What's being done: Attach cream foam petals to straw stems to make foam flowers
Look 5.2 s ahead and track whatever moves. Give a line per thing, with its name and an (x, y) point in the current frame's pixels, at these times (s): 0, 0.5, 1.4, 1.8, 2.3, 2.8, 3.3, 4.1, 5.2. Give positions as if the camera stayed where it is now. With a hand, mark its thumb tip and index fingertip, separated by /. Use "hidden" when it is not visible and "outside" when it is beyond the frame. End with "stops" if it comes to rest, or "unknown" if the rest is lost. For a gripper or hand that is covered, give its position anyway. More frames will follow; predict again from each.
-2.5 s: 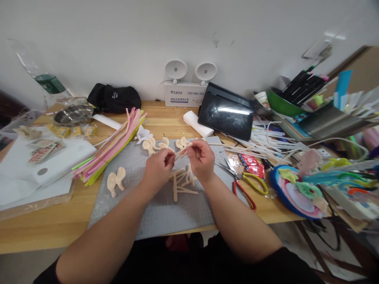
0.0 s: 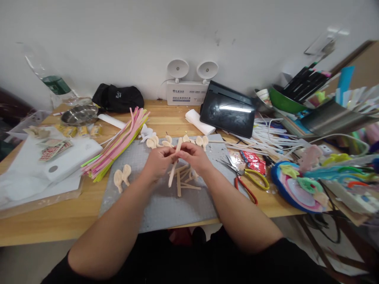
cream pipe-cleaner bundle: (176, 159) (165, 151) (168, 162) (169, 163) (168, 160) (169, 161) (180, 160) (174, 164) (170, 159)
left hand: (179, 154)/(176, 160) (170, 145)/(169, 147) (174, 151)/(171, 153) (175, 153)/(173, 155) (174, 155)/(172, 158) (174, 155)/(173, 157) (180, 153)/(179, 155) (171, 147)/(170, 152) (163, 143)/(166, 149)
right hand: (177, 154)/(176, 154) (180, 163)/(178, 164) (186, 147)/(184, 145) (191, 143)/(189, 139) (185, 149)/(181, 146) (185, 151)/(181, 146) (180, 151)/(181, 150) (175, 158)/(169, 149) (168, 162)/(164, 167)

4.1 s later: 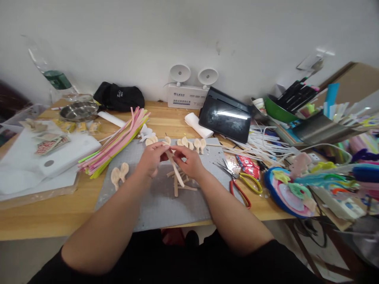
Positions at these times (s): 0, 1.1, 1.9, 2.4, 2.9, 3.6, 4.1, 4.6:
cream pipe-cleaner bundle: (173, 163) (169, 158) (169, 143) (177, 155) (174, 159) (173, 161) (177, 159) (177, 162)
left hand: (170, 146)/(169, 151) (163, 142)/(165, 148) (173, 146)/(170, 149) (183, 154)/(180, 158) (181, 153)/(178, 156) (178, 151)/(179, 158) (179, 161)/(175, 167) (180, 154)/(178, 162)
right hand: (174, 157)/(168, 148) (167, 160)/(163, 166) (169, 157)/(172, 166) (181, 149)/(183, 152) (180, 151)/(182, 152) (184, 155)/(179, 157) (180, 157)/(179, 159) (183, 151)/(183, 152)

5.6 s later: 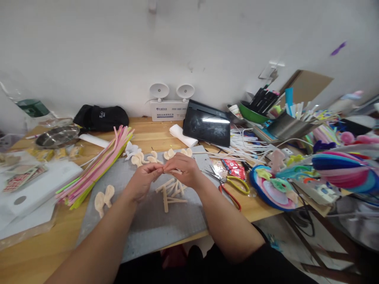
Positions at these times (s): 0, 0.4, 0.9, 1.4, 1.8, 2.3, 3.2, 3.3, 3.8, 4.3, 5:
cream pipe-cleaner bundle: (164, 172) (155, 188) (159, 184) (160, 185) (162, 179) (161, 164) (158, 168) (160, 167) (158, 185) (155, 166) (145, 164)
left hand: (164, 170)/(166, 170) (164, 179)/(166, 179) (167, 176)/(167, 179) (166, 176)/(165, 181) (168, 178)/(164, 182) (163, 169)/(161, 171) (159, 173)/(159, 176) (160, 174)/(159, 177) (162, 188)/(159, 187) (158, 170)/(157, 174) (148, 165)/(149, 168)
right hand: (166, 172)/(166, 174) (164, 176)/(165, 180) (167, 173)/(167, 178) (166, 173)/(165, 176) (166, 173)/(164, 175) (160, 166)/(161, 166) (163, 166)/(164, 171) (170, 160)/(168, 162) (156, 191)/(161, 190) unknown

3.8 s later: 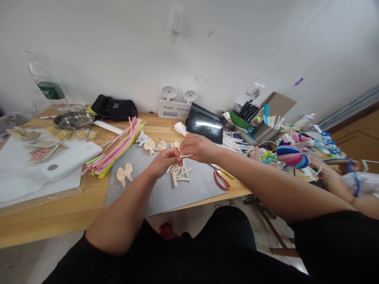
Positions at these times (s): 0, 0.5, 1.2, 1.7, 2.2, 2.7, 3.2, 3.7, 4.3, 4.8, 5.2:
cream pipe-cleaner bundle: (179, 156) (171, 147) (166, 144) (177, 150) (179, 151) (174, 150) (168, 140) (167, 141) (169, 139) (168, 140) (165, 143)
left hand: (182, 159)/(178, 159) (174, 150)/(172, 154) (169, 144)/(168, 147) (180, 154)/(177, 155) (180, 155)/(176, 160) (176, 151)/(172, 149) (168, 143)/(168, 146) (169, 144)/(169, 148) (171, 145)/(168, 144) (168, 143)/(164, 143) (164, 140)/(162, 140)

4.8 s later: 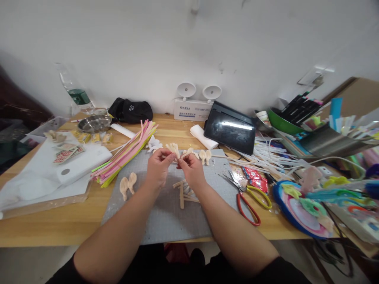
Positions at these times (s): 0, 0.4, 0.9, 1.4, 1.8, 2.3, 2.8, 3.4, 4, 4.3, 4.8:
cream pipe-cleaner bundle: (175, 151) (171, 155) (172, 154) (174, 152) (174, 152) (171, 153) (182, 150) (183, 154) (184, 159) (178, 163) (180, 156)
left hand: (175, 155)/(171, 154) (169, 151)/(167, 151) (172, 153)/(166, 151) (176, 156)/(172, 157) (178, 157)/(175, 157) (175, 157)/(171, 155) (182, 158)/(179, 161) (184, 166)/(180, 171) (183, 165)/(181, 172) (183, 168)/(179, 174) (175, 156)/(174, 163)
right hand: (178, 159)/(180, 161) (175, 162)/(178, 164) (177, 160)/(180, 162) (179, 159)/(181, 162) (178, 158)/(181, 162) (175, 160)/(177, 164) (183, 157)/(185, 158) (185, 155)/(186, 162) (183, 163)/(180, 151) (181, 164)/(177, 160) (187, 154)/(184, 151)

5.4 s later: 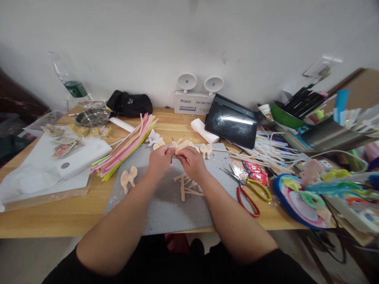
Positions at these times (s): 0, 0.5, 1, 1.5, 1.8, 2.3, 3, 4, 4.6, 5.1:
cream pipe-cleaner bundle: (179, 147) (180, 155) (177, 153) (176, 153) (179, 152) (181, 151) (182, 151) (182, 165) stops
left hand: (174, 148)/(172, 157) (177, 151)/(172, 158) (176, 149)/(174, 152) (174, 147)/(173, 150) (174, 148)/(175, 150) (175, 147)/(176, 149) (184, 152)/(182, 158) (187, 166)/(187, 179) (185, 160)/(185, 168) (185, 161)/(184, 169)
right hand: (178, 155)/(175, 158) (179, 158)/(179, 142) (178, 153)/(177, 164) (174, 156)/(174, 163) (180, 153)/(178, 159) (178, 156)/(179, 152) (183, 150)/(185, 152) (185, 165)/(181, 155) (184, 163)/(183, 159) (183, 162)/(183, 160)

